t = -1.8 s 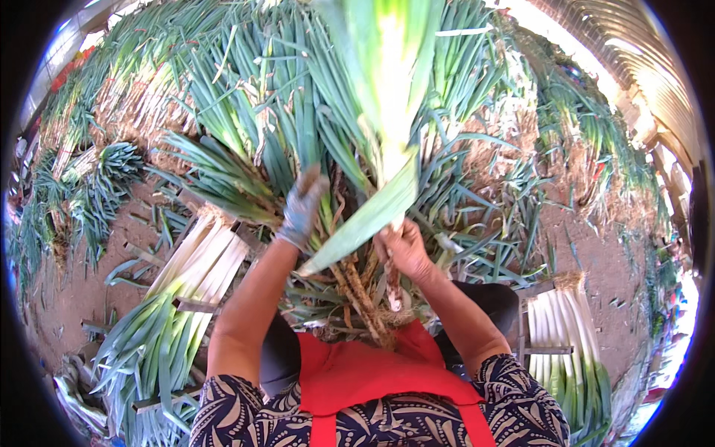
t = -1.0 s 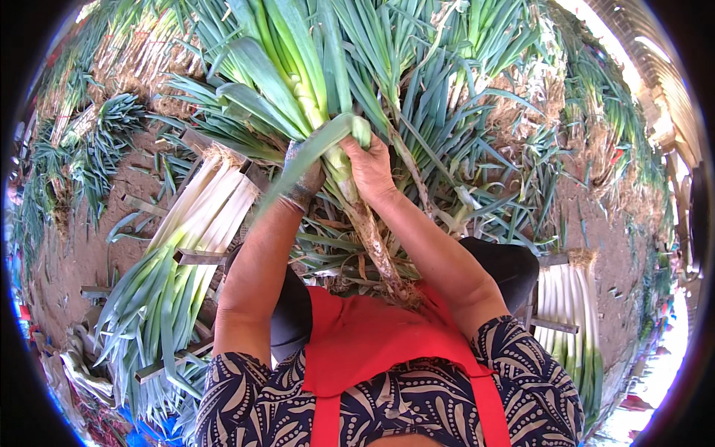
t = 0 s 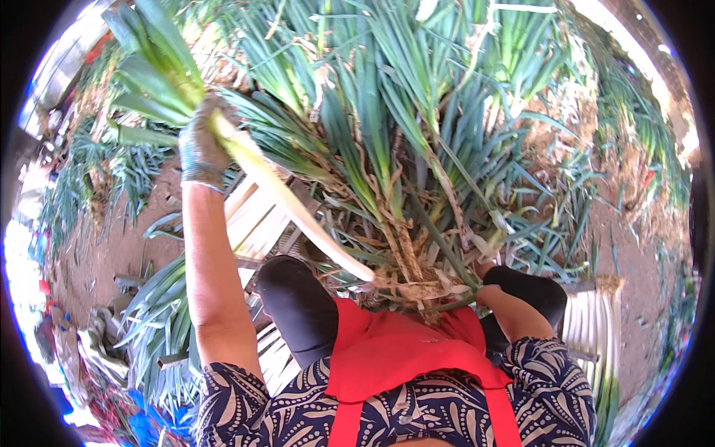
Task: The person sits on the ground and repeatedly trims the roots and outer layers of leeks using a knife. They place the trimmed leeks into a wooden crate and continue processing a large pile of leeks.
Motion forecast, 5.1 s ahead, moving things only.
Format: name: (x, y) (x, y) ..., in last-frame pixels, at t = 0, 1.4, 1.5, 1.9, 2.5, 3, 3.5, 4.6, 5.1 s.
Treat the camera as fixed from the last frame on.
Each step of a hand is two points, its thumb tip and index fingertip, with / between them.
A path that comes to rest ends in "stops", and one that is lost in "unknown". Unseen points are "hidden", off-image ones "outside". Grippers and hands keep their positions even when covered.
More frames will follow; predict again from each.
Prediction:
large leek with thick green leaves: (229, 134) (356, 176) (347, 172) (316, 171) (191, 191) (201, 192) (270, 204) (282, 212) (287, 215)
bunch of outer leek leaves: hidden (381, 122) (414, 134) (343, 214) (431, 314) (408, 250) (416, 252) stops
left hand: (223, 95)/(226, 94) (342, 142)/(354, 142) (338, 138)/(345, 141) (301, 133)/(302, 137) (163, 160)/(170, 167) (179, 160)/(177, 163) (253, 188)/(263, 168) (277, 197)/(256, 175) (282, 197)/(261, 177)
right hand: (467, 268)/(472, 264) (361, 179)/(363, 166) (371, 173)/(374, 166) (398, 276)/(403, 264) (508, 354)/(514, 348) (413, 281)/(407, 241) (321, 263)/(319, 242) (316, 257)/(324, 246) (331, 259)/(333, 250)

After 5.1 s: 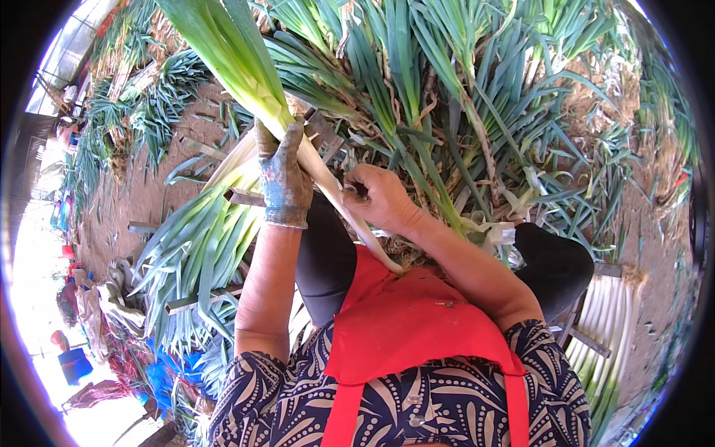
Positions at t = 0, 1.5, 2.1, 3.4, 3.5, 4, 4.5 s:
large leek with thick green leaves: (299, 145) (188, 135) (254, 123) (257, 126) (262, 130) (267, 143) (254, 155)
left hand: (292, 125)/(271, 105) (139, 107)/(165, 74) (202, 77)/(237, 53) (237, 103)/(261, 99) (246, 108)/(272, 104) (273, 140)/(292, 136) (232, 138)/(240, 129)
right hand: (347, 196)/(350, 186) (461, 251)/(462, 246) (314, 194)/(320, 190) (335, 213)/(338, 188) (336, 215)/(339, 190) (350, 218)/(352, 194) (334, 207)/(335, 185)

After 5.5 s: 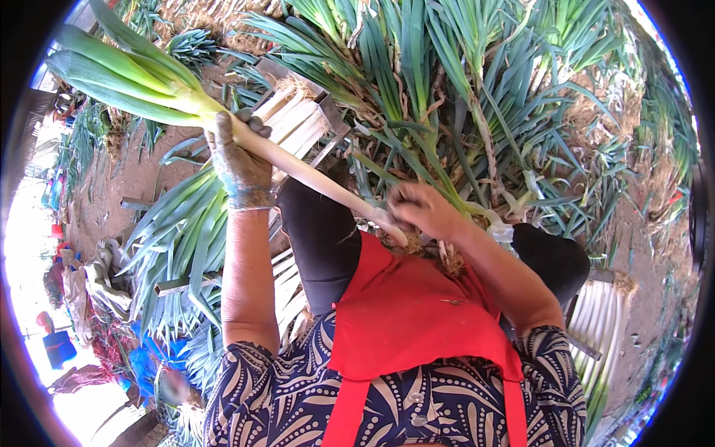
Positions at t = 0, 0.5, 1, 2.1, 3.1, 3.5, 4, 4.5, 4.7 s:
large leek with thick green leaves: (246, 136) (206, 122) (160, 167) (218, 197) (209, 205) (216, 211) (216, 213) (218, 218) (213, 213)
left hand: (220, 114)/(223, 111) (188, 111)/(203, 105) (146, 175)/(151, 163) (202, 219)/(206, 215) (224, 214)/(221, 204) (248, 223)/(239, 214) (255, 218)/(247, 214) (258, 237)/(243, 221) (228, 221)/(210, 207)
right hand: (400, 213)/(400, 213) (433, 223)/(436, 198) (354, 128)/(349, 109) (291, 148)/(295, 157) (291, 134)/(293, 139) (292, 137)/(295, 143) stops

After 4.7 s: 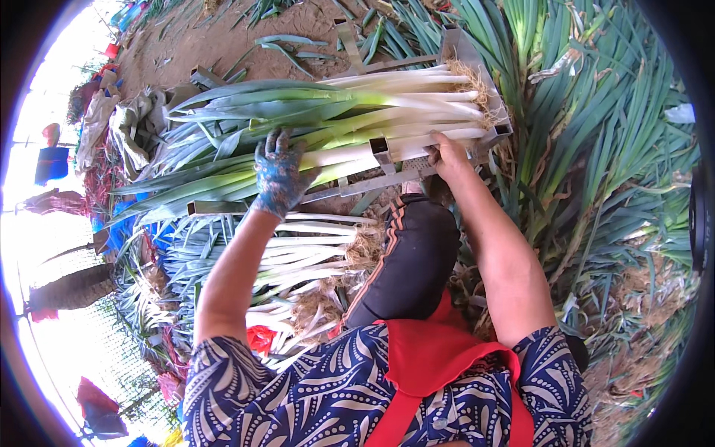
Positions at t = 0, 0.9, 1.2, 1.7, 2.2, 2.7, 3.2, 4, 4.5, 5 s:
large leek with thick green leaves: (311, 160) (340, 165) (343, 168) (373, 168) stops
slender leek: (550, 179) (550, 179) (550, 179) (550, 179) (550, 179) (562, 179) (580, 192) (581, 177) (569, 205) (567, 215)
bunch of outer leek leaves: hidden hidden hidden (511, 259) (543, 275) (546, 270) (511, 316) hidden hidden hidden
left hand: (315, 169)/(305, 143) (312, 180)/(311, 162) (306, 182)/(308, 161) (390, 108)/(388, 81) (561, 169)/(556, 161) (589, 176)/(580, 177) (607, 195)/(605, 181) (607, 168)/(602, 171) (597, 163)/(600, 189) (599, 211)/(594, 213)
right hand: (431, 130)/(430, 134) (431, 144)/(433, 149) (432, 165)/(445, 144) (510, 267)/(514, 267) (526, 292)/(531, 282) (522, 308)/(531, 296) (567, 243)/(584, 224) (492, 332)/(498, 327) (537, 252)/(546, 235) (579, 234)/(586, 227)

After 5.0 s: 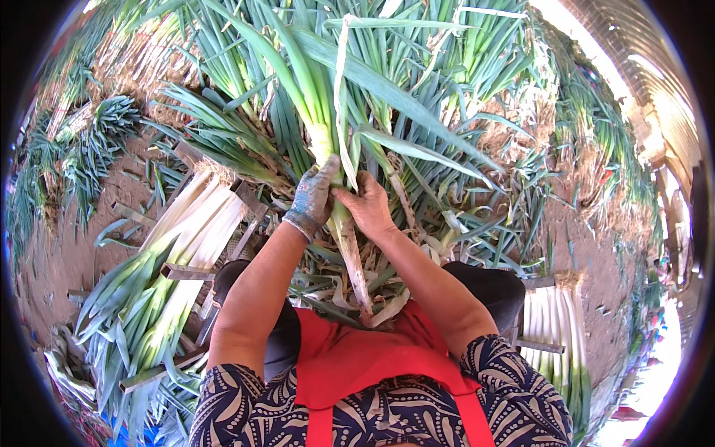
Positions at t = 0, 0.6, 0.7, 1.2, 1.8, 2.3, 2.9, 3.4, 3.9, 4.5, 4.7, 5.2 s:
slender leek: (331, 184) (343, 201) (333, 204) (259, 210) (222, 189) (274, 181) (297, 170) (321, 176) (325, 179) (343, 184) (346, 187) (318, 181)
left hand: (332, 157)/(342, 160) (345, 182)/(348, 180) (337, 179)/(336, 178) (231, 149)/(233, 150) (199, 134)/(201, 139) (241, 131)/(247, 139) (305, 142)/(299, 148) (299, 132)/(323, 132) (305, 140)/(331, 133) (341, 162)/(345, 155) (345, 163)/(348, 157) (308, 134)/(313, 139)
right hand: (336, 188)/(344, 176) (375, 195)/(362, 193) (370, 219)/(358, 221) (423, 365)/(422, 360) (462, 316)/(483, 280) (362, 259)/(355, 241) (361, 255)/(371, 227) (339, 254)/(328, 244) (344, 247)/(342, 229) (353, 203)/(360, 179) (353, 199)/(359, 190) (420, 255)/(418, 252)

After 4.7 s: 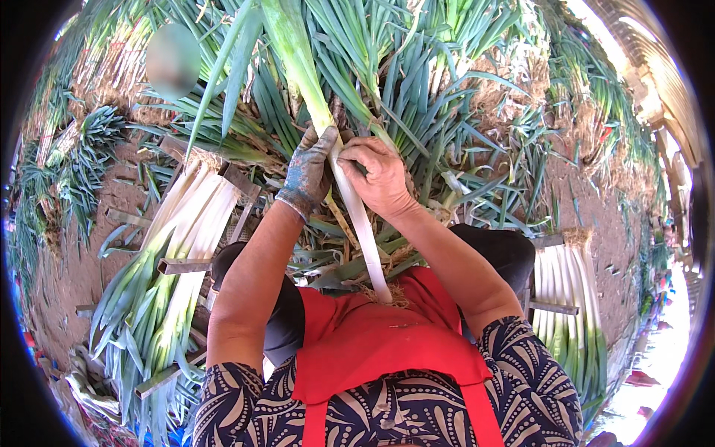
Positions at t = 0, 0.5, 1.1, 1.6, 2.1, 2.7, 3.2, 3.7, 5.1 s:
slender leek: (335, 154) (306, 153) (253, 153) (295, 179) (301, 181) (302, 167) (281, 155) (607, 296) hidden
left hand: (329, 129)/(333, 122) (288, 104)/(295, 109) (204, 97)/(218, 99) (271, 118)/(274, 126) (282, 122)/(283, 131) (282, 116)/(294, 123) (263, 101)/(276, 100) (369, 145)/(368, 130) (307, 129)/(320, 135)
right hand: (342, 165)/(347, 154) (420, 217)/(419, 214) (449, 305)/(452, 291) (360, 286)/(362, 279) (364, 276)/(364, 275) (358, 267)/(361, 263) (365, 247)/(370, 225) (621, 279)/(618, 275) (402, 168)/(420, 159)

